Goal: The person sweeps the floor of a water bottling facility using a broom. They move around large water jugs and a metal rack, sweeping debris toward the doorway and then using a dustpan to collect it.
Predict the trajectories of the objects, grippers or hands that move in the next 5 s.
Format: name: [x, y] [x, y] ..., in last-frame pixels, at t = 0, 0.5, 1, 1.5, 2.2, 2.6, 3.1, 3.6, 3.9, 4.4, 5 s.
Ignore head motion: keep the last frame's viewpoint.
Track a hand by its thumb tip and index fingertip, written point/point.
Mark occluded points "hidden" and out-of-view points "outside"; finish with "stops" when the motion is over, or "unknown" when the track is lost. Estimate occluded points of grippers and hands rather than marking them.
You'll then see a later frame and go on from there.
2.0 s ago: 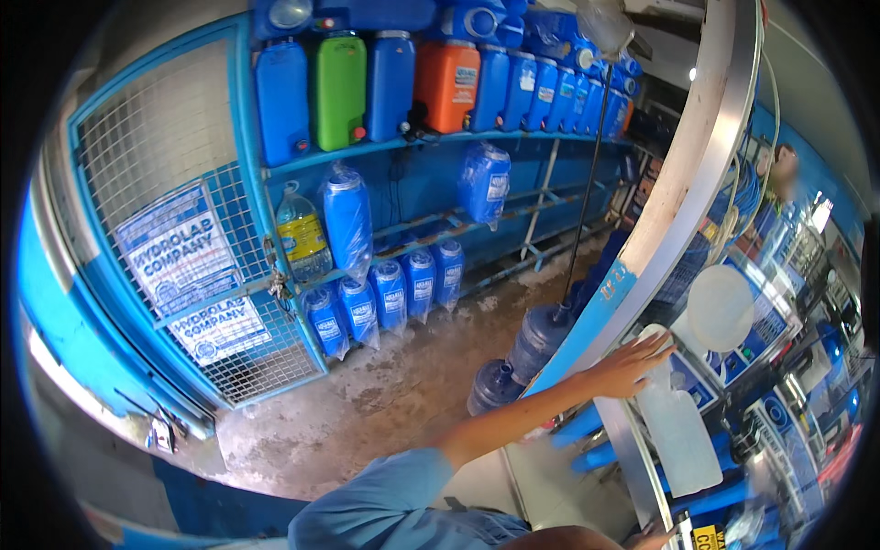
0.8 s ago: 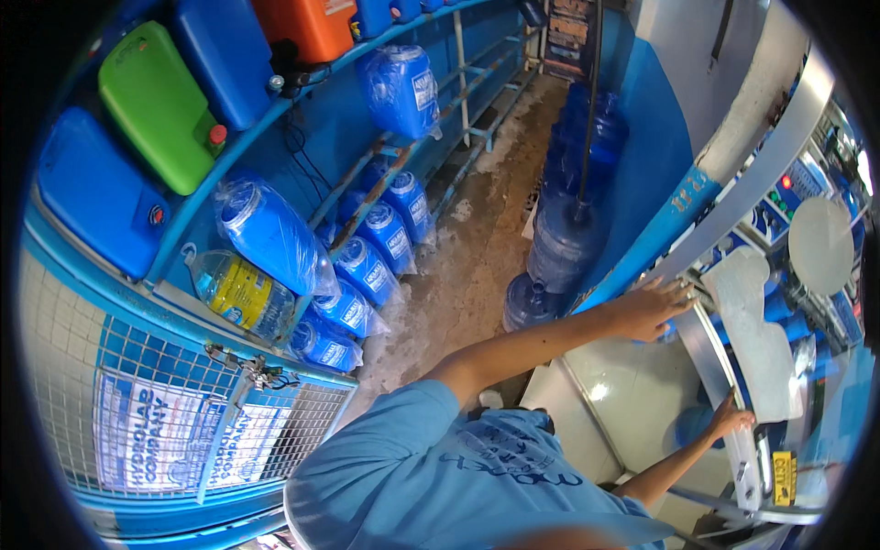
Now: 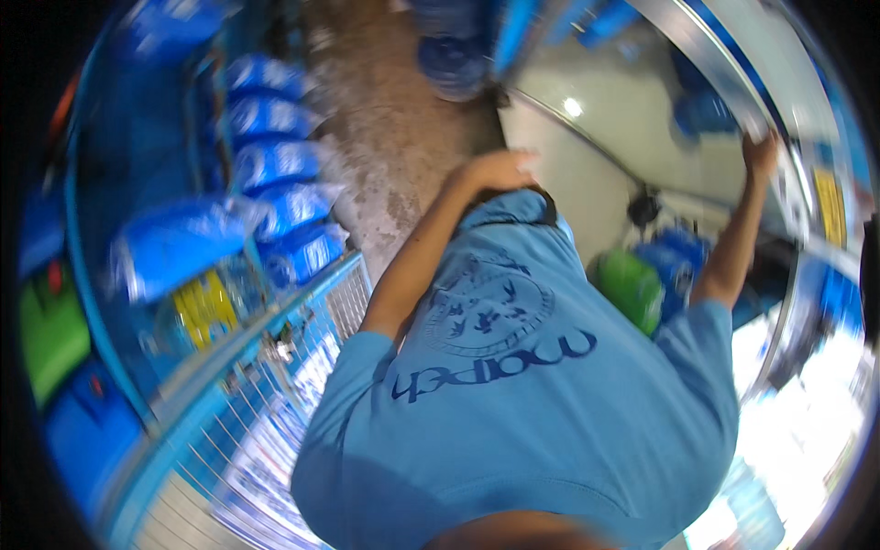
aluminium-framed glass door with CCTV sticker: [791, 96] [747, 43] outside [772, 73] [728, 45] [719, 37] [742, 72] [778, 95] [770, 94] [740, 77] [740, 77]
mop with black and red handle: [736, 241] [736, 241] [736, 241] [736, 241] [751, 261] stops
left hand: [534, 177]/[537, 152] [644, 87]/[658, 83] [734, 91]/[745, 91] [751, 201]/[761, 207] [757, 182]/[764, 196] [755, 181]/[762, 194] [762, 184]/[772, 199] [770, 199]/[774, 198] [768, 193]/[771, 189] [569, 210]/[581, 211] [465, 209]/[471, 204]
right hand: [742, 125]/[768, 122] [778, 190]/[798, 202] [696, 217]/[708, 222] [681, 291]/[682, 290] [765, 276]/[765, 278] [759, 278]/[754, 279] [723, 269]/[716, 266] [448, 288]/[439, 288] [461, 344]/[457, 342] [574, 460]/[574, 461] [586, 458]/[583, 450]

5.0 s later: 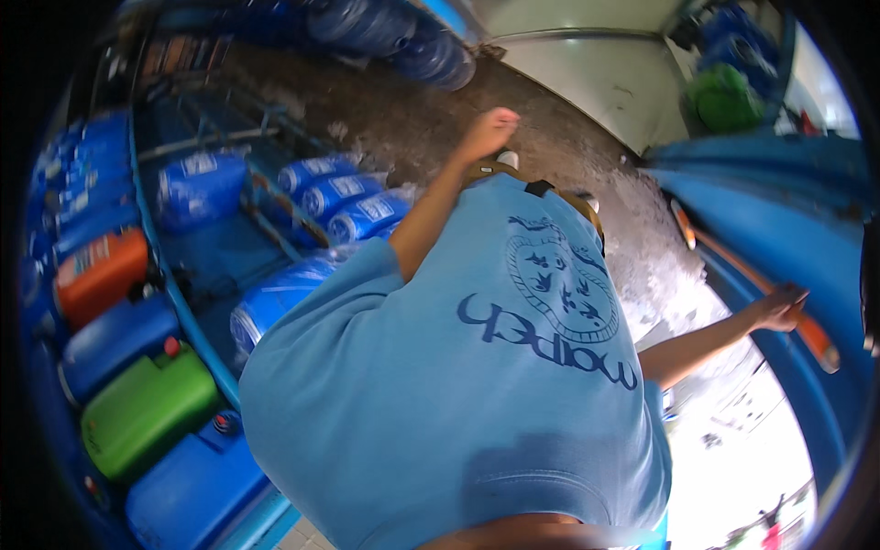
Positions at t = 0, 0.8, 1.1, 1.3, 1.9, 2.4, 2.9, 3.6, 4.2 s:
orange broom: [743, 268] [479, 75] [380, 90] [329, 105] [260, 84] [252, 70] [229, 57] [201, 48] [225, 26]
left hand: [517, 127]/[519, 121] [441, 90]/[439, 87] [368, 97]/[366, 102] [319, 104]/[316, 111] [251, 83]/[251, 88] [238, 70]/[237, 70] [212, 59]/[212, 61] [195, 53]/[190, 52] [192, 51]/[191, 48]
right hand: [803, 287]/[795, 282] [311, 34]/[330, 48] [216, 52]/[246, 62] [208, 82]/[218, 90] [168, 84]/[168, 93] [201, 66]/[202, 64] [179, 59]/[180, 58] [190, 52]/[192, 49] [209, 36]/[210, 33]

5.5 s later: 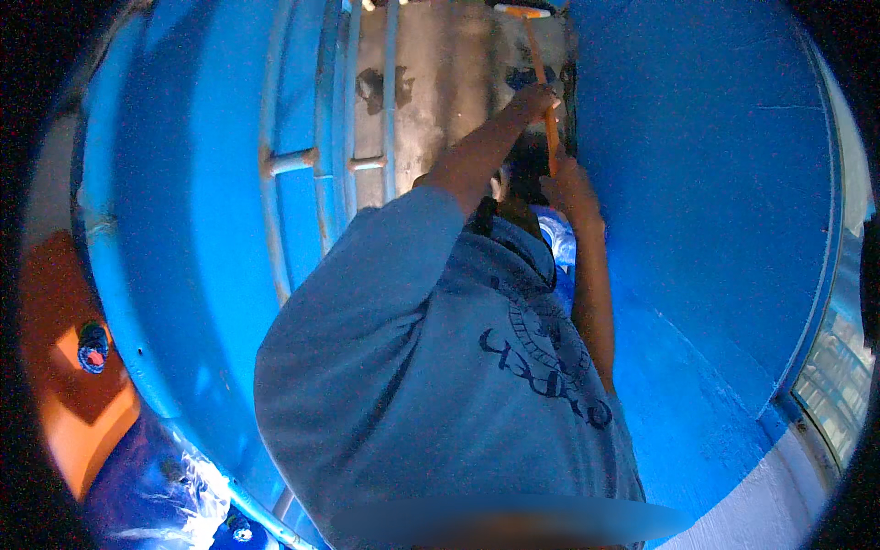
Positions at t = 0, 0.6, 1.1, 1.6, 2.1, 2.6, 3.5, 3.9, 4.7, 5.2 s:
orange broom: [546, 96] [495, 205] [520, 134] [555, 185] [509, 129] [528, 156] [519, 273] [518, 280] [554, 245] [567, 241]
left hand: [553, 121]/[545, 112] [504, 221]/[505, 215] [527, 149]/[521, 141] [545, 200]/[549, 197] [489, 142]/[501, 137] [513, 175]/[512, 163] [481, 263]/[486, 260] [482, 251]/[487, 253] [514, 253]/[517, 235] [527, 241]/[531, 235]
right hand: [543, 181]/[557, 147] [532, 297]/[535, 253] [507, 215]/[522, 195] [577, 296]/[581, 267] [521, 178]/[529, 168] [516, 208]/[522, 208] [508, 410]/[481, 383] [505, 413]/[479, 381] [576, 354]/[532, 318] [618, 379]/[582, 347]

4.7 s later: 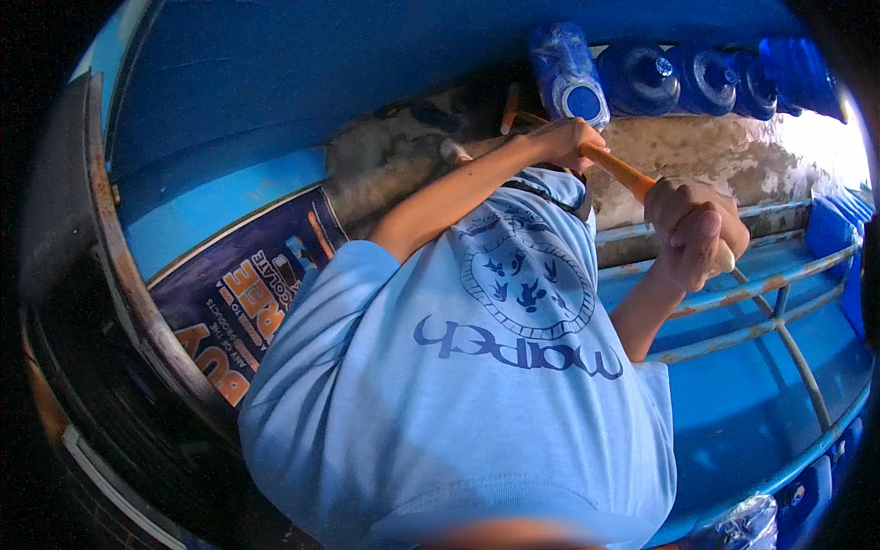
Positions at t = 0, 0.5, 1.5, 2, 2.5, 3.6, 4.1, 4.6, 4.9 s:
orange broom: [588, 148] [578, 129] [586, 117] [553, 92] [609, 115] [609, 166] [544, 151] [402, 175] [396, 168]
left hand: [604, 157]/[585, 157] [588, 140]/[579, 136] [614, 122]/[602, 124] [573, 86]/[561, 90] [613, 122]/[610, 117] [623, 166]/[612, 165] [567, 148]/[562, 145] [413, 174]/[407, 163] [416, 177]/[401, 159]
right hand: [720, 225]/[679, 239] [745, 121]/[708, 160] [690, 180]/[677, 184] [635, 79]/[652, 111] [787, 117]/[756, 160] [811, 348]/[777, 291] [776, 269]/[727, 244] [446, 187]/[444, 180] [427, 180]/[423, 169]

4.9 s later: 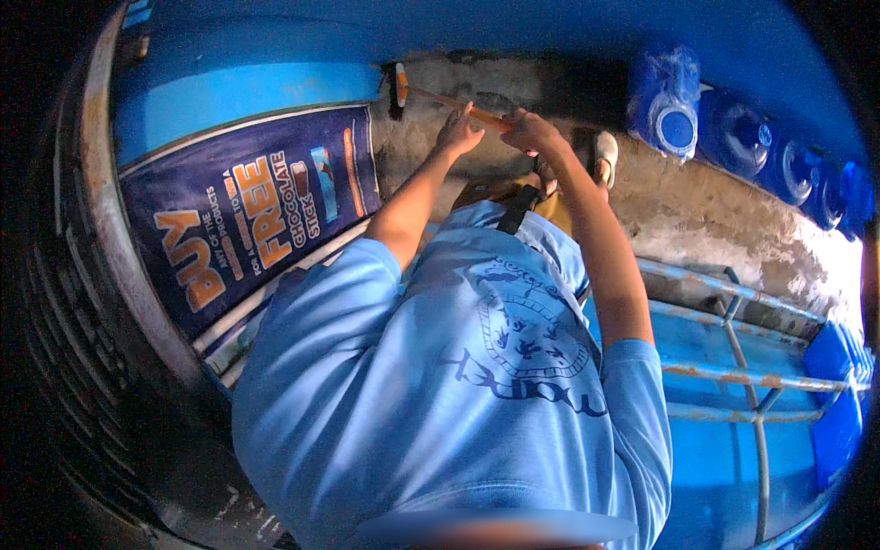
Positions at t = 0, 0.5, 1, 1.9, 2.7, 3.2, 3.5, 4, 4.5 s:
orange broom: [470, 113] [593, 172] [642, 174] [632, 196] [662, 134] [618, 180] [659, 222] [597, 202] [625, 195]
left hand: [483, 131]/[474, 106] [611, 214]/[621, 214] [640, 183]/[632, 176] [642, 167]/[628, 171] [665, 137]/[655, 140] [626, 154]/[611, 153] [663, 178]/[653, 174] [583, 172]/[575, 174] [629, 192]/[619, 183]
right hand: [505, 138]/[503, 125] [647, 263]/[648, 236] [721, 291]/[718, 258] [730, 339]/[735, 300] [811, 200]/[793, 152] [713, 218]/[695, 204] [775, 266]/[753, 244] [708, 232]/[677, 218] [732, 205]/[712, 189]

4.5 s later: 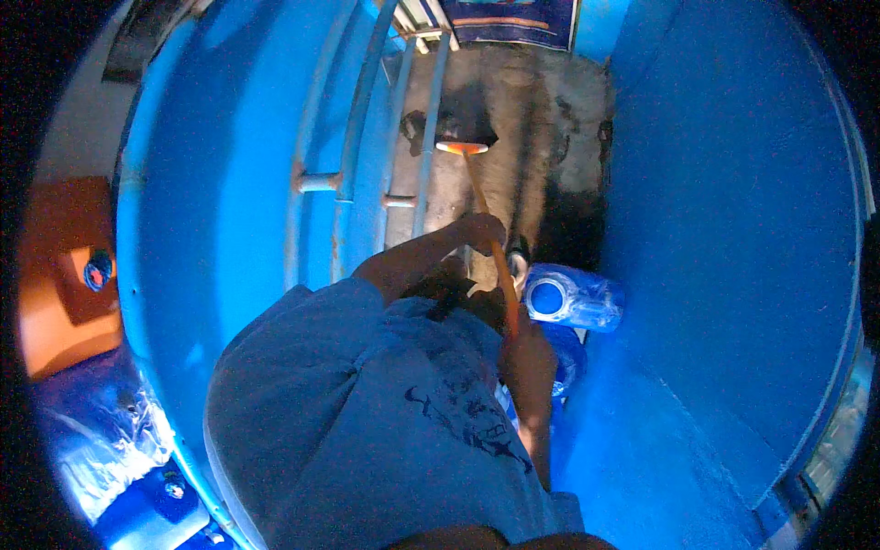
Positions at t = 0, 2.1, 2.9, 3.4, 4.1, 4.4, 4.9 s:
orange broom: [492, 241] [494, 170] [434, 138] [475, 123] [518, 165] [536, 163] [521, 136]
left hand: [487, 254]/[494, 245] [494, 165]/[492, 169] [452, 147]/[449, 144] [480, 190]/[480, 181] [534, 158]/[532, 158] [552, 172]/[551, 166] [553, 158]/[549, 146]
right hand: [511, 329]/[518, 310] [510, 258]/[516, 247] [426, 176]/[432, 165] [501, 119]/[485, 119] [482, 219]/[491, 221] [512, 161]/[514, 164] [497, 176]/[499, 178]

